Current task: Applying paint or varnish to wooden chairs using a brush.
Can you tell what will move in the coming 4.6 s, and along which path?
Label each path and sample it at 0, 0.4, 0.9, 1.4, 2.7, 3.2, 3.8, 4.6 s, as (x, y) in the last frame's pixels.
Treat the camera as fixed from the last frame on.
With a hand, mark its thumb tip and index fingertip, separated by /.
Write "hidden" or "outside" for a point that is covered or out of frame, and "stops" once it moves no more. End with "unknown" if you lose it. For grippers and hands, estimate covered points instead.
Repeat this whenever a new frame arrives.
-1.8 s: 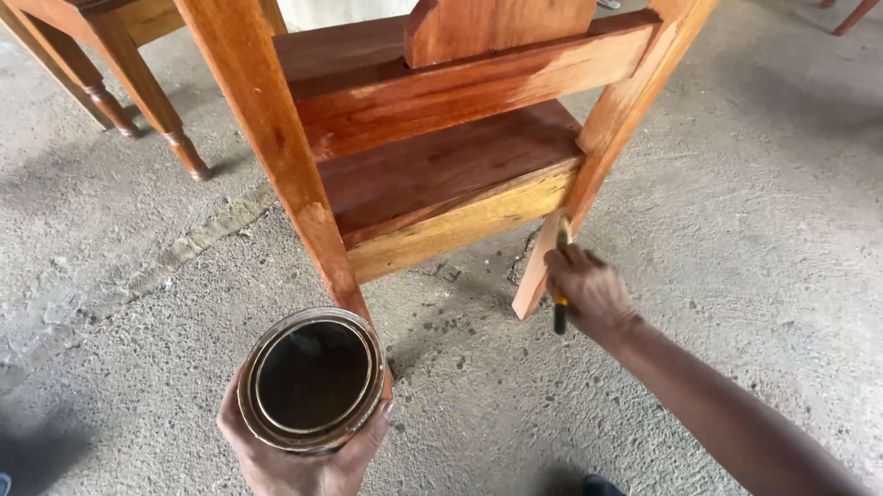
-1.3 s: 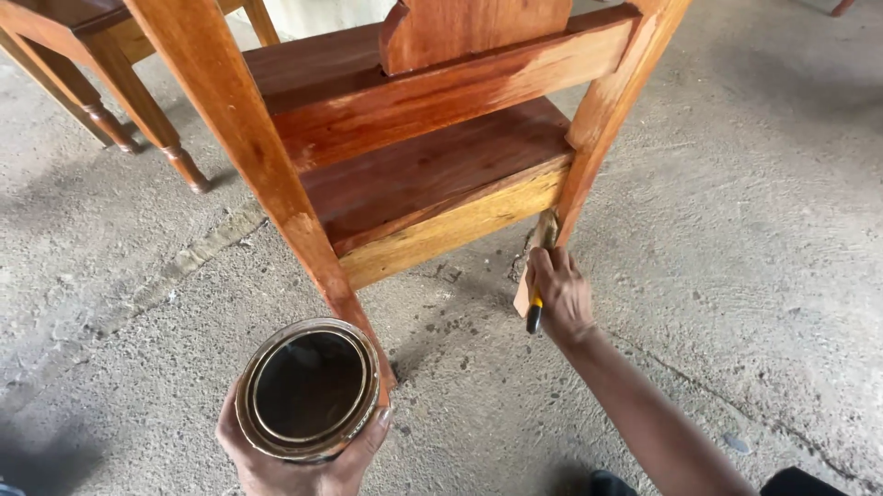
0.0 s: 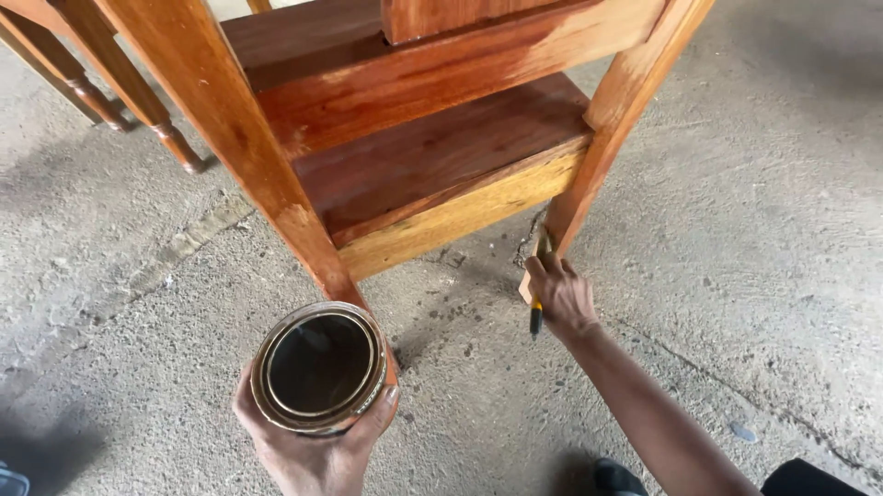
orange varnish can: (322, 368) (331, 364) (333, 360) (331, 356) (338, 356) stops
paintbrush with yellow and black handle: (539, 280) (532, 292) (527, 303) (538, 296) (523, 314) (523, 319) (516, 312) (526, 315)
left hand: (390, 397)/(261, 361) (391, 382)/(277, 353) (394, 381)/(274, 350) (395, 377)/(272, 348) (392, 374)/(277, 348) (393, 373)/(278, 349) (393, 371)/(280, 341) (396, 370)/(284, 346)
right hand: (538, 275)/(535, 269) (536, 287)/(529, 281) (530, 290)/(527, 290) (534, 281)/(535, 278) (523, 302)/(525, 303) (525, 314)/(521, 311) (517, 305)/(515, 298) (523, 301)/(523, 299)

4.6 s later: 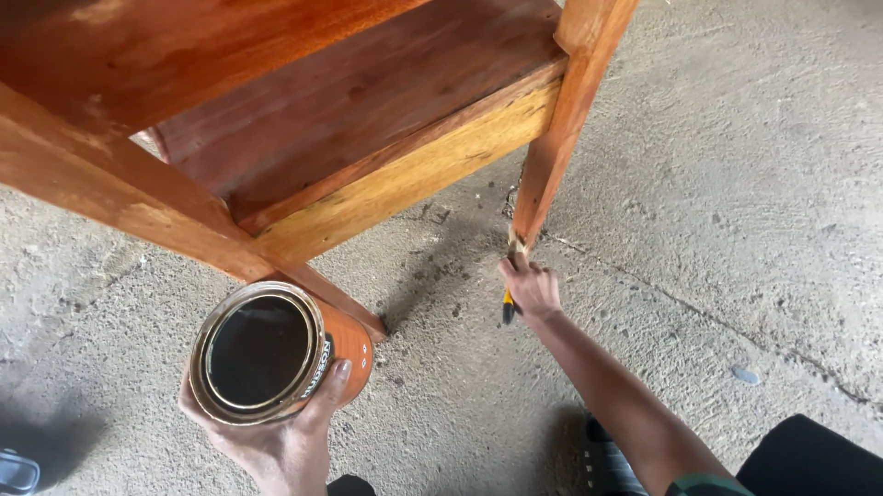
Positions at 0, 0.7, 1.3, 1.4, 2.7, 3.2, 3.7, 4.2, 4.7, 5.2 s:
orange varnish can: (277, 354) (278, 354) (275, 354) (279, 354) (267, 358) (273, 356) (279, 354) (276, 351) (262, 359) (254, 362)
paintbrush with yellow and black handle: (513, 282) (501, 280) (496, 275) (502, 278) (493, 275) (546, 259) (567, 266) (682, 112) (645, 184) (573, 114)
right hand: (510, 268)/(510, 266) (507, 274)/(498, 267) (509, 271)/(494, 265) (509, 276)/(502, 268) (506, 280)/(491, 267) (539, 240)/(536, 240) (558, 249)/(557, 246) (648, 85)/(673, 63) (624, 145)/(634, 138) (572, 76)/(567, 88)

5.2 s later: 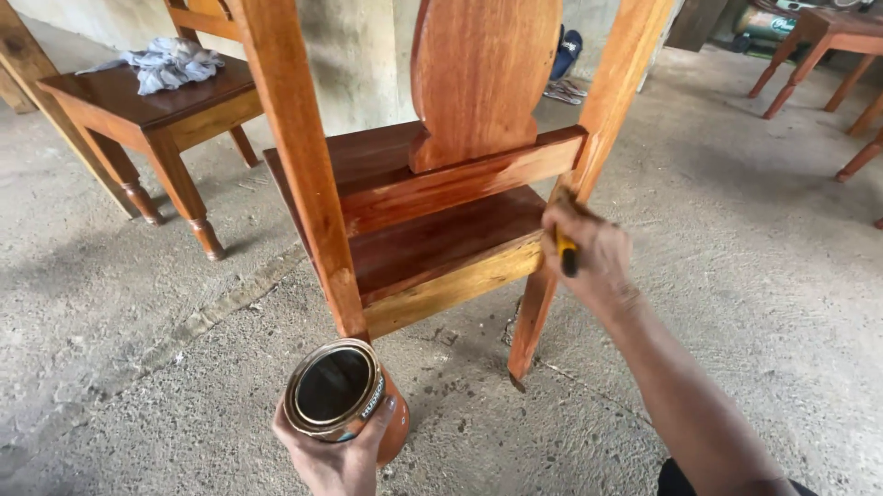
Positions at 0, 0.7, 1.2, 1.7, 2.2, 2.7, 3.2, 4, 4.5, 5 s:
paintbrush with yellow and black handle: (564, 234) (560, 254) (555, 241) (624, 241) (555, 234) (590, 223) (573, 218) (445, 257) (451, 250) (457, 230)
right hand: (562, 214)/(560, 221) (555, 237)/(557, 240) (553, 225)/(552, 221) (603, 218)/(603, 210) (544, 219)/(564, 218) (581, 200)/(594, 209) (555, 207)/(572, 205) (432, 246)/(448, 242) (423, 260)/(432, 257) (435, 237)/(448, 228)

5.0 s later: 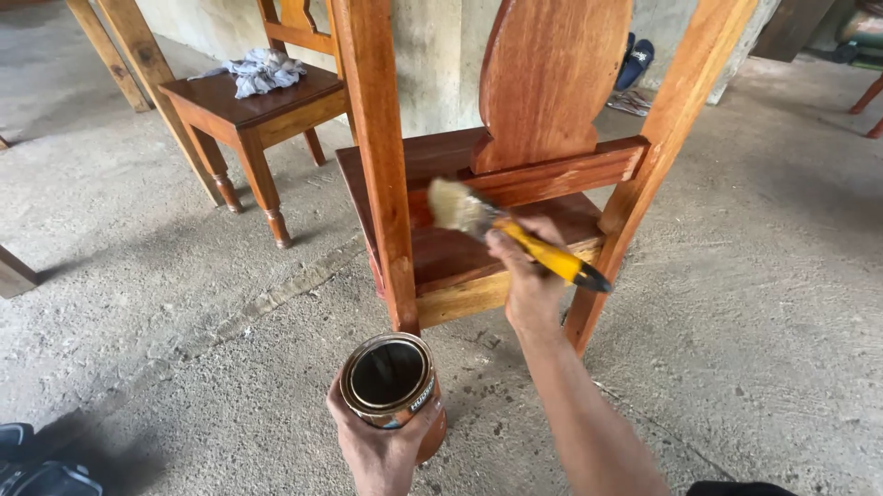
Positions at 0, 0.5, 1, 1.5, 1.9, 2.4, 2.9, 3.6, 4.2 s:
orange varnish can: (393, 393) (393, 394) (391, 393) (397, 395) (399, 393) (400, 390) (400, 387) (438, 401) (424, 401)
paintbrush with yellow and black handle: (515, 234) (509, 243) (584, 229) (565, 237) (613, 233) (620, 218) (599, 263) (474, 365) (485, 391)
left hand: (435, 400)/(348, 368) (437, 402)/(350, 368) (434, 400)/(350, 367) (441, 404)/(351, 370) (443, 403)/(351, 367) (443, 400)/(353, 365) (443, 395)/(360, 361) (486, 430)/(426, 357) (474, 423)/(400, 366)
right hand: (492, 240)/(505, 232) (481, 235)/(497, 239) (564, 221)/(581, 224) (545, 240)/(559, 237) (592, 217)/(601, 223) (603, 219)/(616, 215) (574, 267)/(584, 260) (478, 381)/(462, 350) (470, 418)/(465, 405)

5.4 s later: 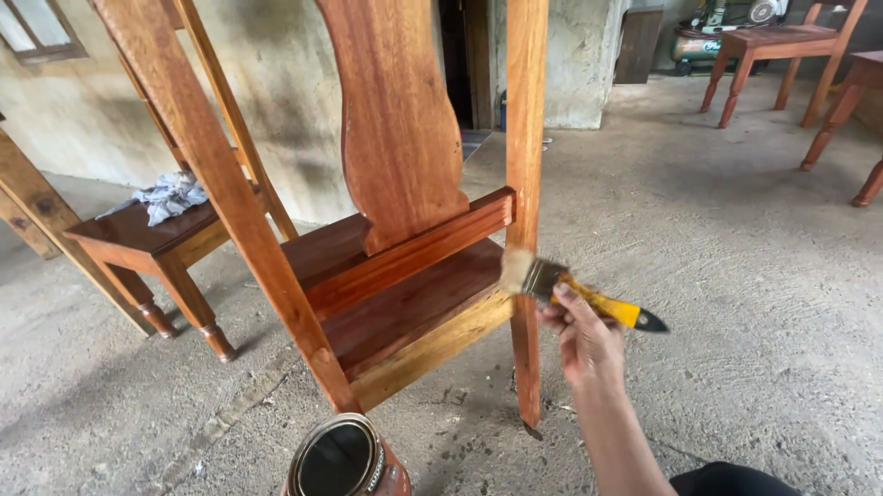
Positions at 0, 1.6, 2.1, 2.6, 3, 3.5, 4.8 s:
orange varnish can: hidden hidden outside (335, 495) (339, 492) (345, 481) (342, 480)
paintbrush with yellow and black handle: (579, 293) (544, 294) (574, 196) (540, 272) (533, 280) (524, 289) (396, 330)
right hand: (564, 291)/(575, 288) (521, 293)/(531, 299) (549, 212)/(557, 205) (520, 269)/(532, 272) (513, 276)/(527, 279) (509, 276)/(521, 274) (377, 344)/(390, 338)

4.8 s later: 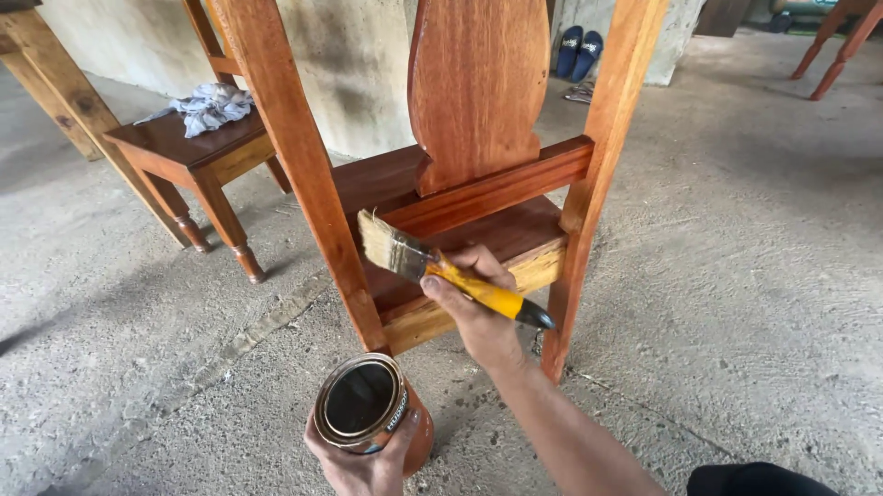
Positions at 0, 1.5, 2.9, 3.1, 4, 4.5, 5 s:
paintbrush with yellow and black handle: (450, 271) (589, 222) (610, 241) (631, 254) (465, 291) (437, 295) (483, 233)
right hand: (428, 283)/(442, 279) (576, 232)/(590, 225) (601, 239)/(614, 245) (603, 238)/(618, 250) (439, 299)/(447, 295) (414, 304)/(415, 300) (465, 248)/(470, 246)

